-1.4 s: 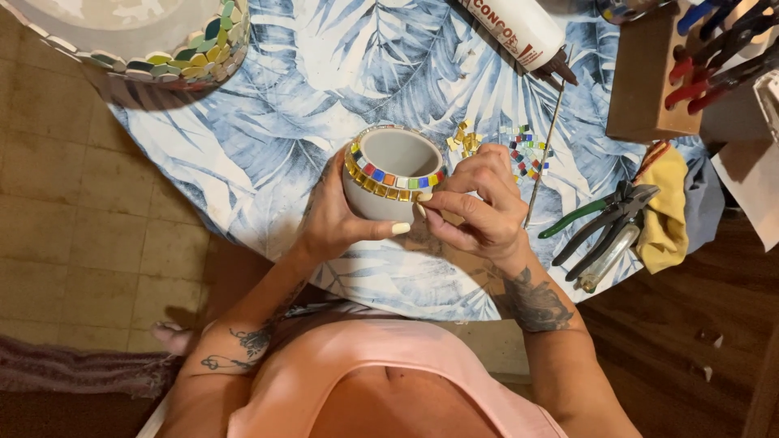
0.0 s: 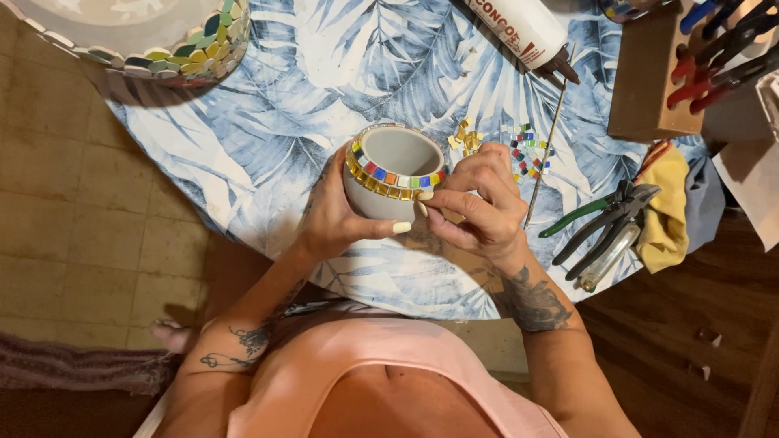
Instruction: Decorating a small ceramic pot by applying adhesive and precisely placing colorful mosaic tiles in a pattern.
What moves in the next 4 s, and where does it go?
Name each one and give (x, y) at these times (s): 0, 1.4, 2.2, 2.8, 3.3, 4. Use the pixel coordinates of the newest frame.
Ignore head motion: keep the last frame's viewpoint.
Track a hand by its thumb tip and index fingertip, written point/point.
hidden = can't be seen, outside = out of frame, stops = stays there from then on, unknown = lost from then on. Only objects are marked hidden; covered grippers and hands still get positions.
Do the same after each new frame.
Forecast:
gold square mosaic tile: hidden hidden hidden hidden (478, 152) (443, 187)
right hand: (426, 203)/(428, 202) (438, 208)/(427, 207) (495, 178)/(485, 169) (480, 176)/(484, 162) (477, 157)/(483, 139) (445, 194)/(454, 177)

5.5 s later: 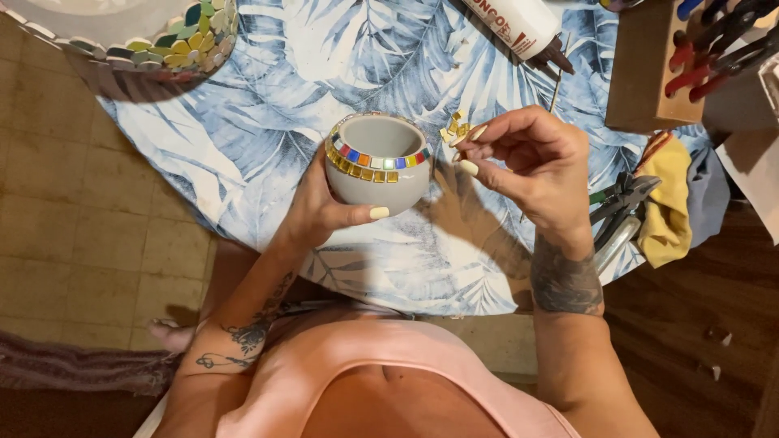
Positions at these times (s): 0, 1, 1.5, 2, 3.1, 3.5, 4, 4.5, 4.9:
gold square mosaic tile: (459, 156) (446, 170) (430, 182) (407, 188) (406, 181) stops
right hand: (464, 168)/(483, 134) (449, 176)/(448, 157) (445, 184)/(448, 177) (416, 186)/(417, 185) (410, 187)/(421, 182) stops

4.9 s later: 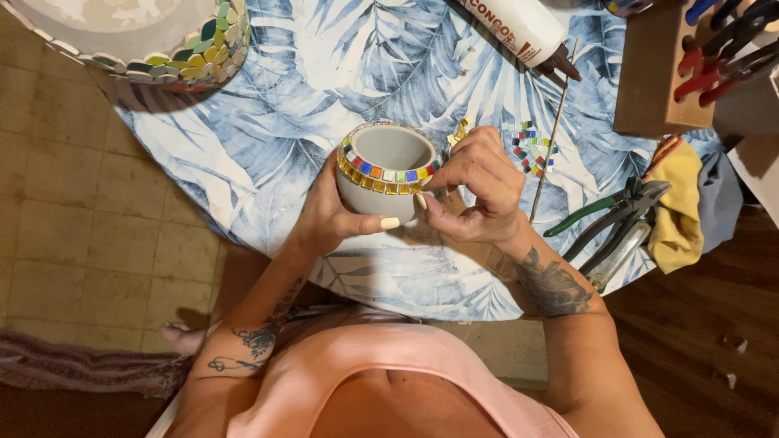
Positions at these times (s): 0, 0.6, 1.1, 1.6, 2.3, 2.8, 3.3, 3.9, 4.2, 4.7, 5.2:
small grey ceramic pot with mosaic rim: (387, 173) (387, 173) (387, 173) (387, 173) (386, 173) (386, 173) (387, 173) (388, 172) (389, 172) (385, 179) (436, 188)
gold square mosaic tile: (404, 189) (403, 188) (403, 189) (405, 190) (404, 190) (403, 190) (404, 190) (405, 190) (405, 190) (398, 189) (466, 210)
gold square mosaic tile: (415, 189) (415, 188) (414, 188) (416, 189) (414, 189) (413, 189) (414, 189) (416, 189) (415, 189) (408, 188) (476, 212)
left hand: (397, 223)/(368, 134) (402, 224)/(370, 134) (405, 223)/(370, 133) (403, 223)/(370, 134) (406, 224)/(370, 132) (404, 224)/(368, 133) (404, 224)/(368, 133) (402, 225)/(367, 134) (401, 224)/(366, 136) (399, 234)/(362, 147) (446, 251)/(383, 161)
right hand: (419, 191)/(427, 185) (432, 198)/(428, 198) (432, 199)/(428, 196) (421, 198)/(428, 192) (419, 195)/(428, 192) (431, 201)/(426, 198) (431, 199)/(427, 198) (432, 197)/(433, 185) (420, 211)/(454, 116) (394, 229)/(497, 153) (429, 244)/(458, 189)

